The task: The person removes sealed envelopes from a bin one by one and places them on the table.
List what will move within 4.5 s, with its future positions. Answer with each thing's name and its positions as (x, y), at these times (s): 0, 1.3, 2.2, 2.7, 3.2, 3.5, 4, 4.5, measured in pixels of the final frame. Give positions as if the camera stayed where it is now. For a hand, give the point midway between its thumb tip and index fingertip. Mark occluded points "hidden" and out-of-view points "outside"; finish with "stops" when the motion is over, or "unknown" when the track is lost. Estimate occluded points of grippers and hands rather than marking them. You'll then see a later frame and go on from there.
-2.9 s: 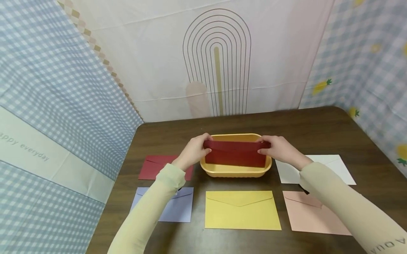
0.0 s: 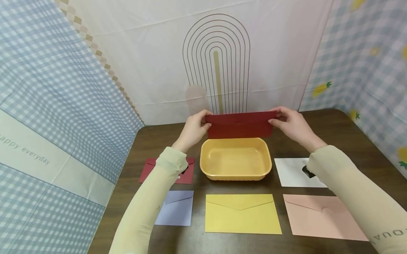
large dark red envelope: (240, 125) (237, 122) (233, 131) (232, 132) (231, 135) stops
left hand: (213, 120) (213, 117) (211, 128) (210, 129) (209, 132) (209, 134) (211, 136) (211, 139)
right hand: (270, 117) (264, 112) (259, 126) (259, 126) (258, 130) (256, 131) (253, 132) (253, 135)

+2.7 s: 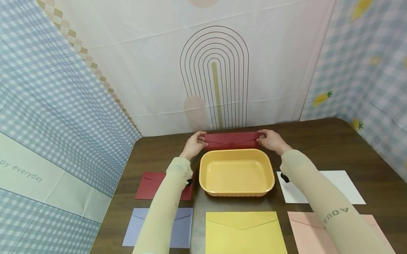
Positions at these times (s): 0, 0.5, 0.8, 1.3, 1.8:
left hand: (209, 139) (207, 142) (208, 144) (210, 146) (210, 149)
right hand: (259, 136) (258, 140) (256, 141) (253, 142) (253, 144)

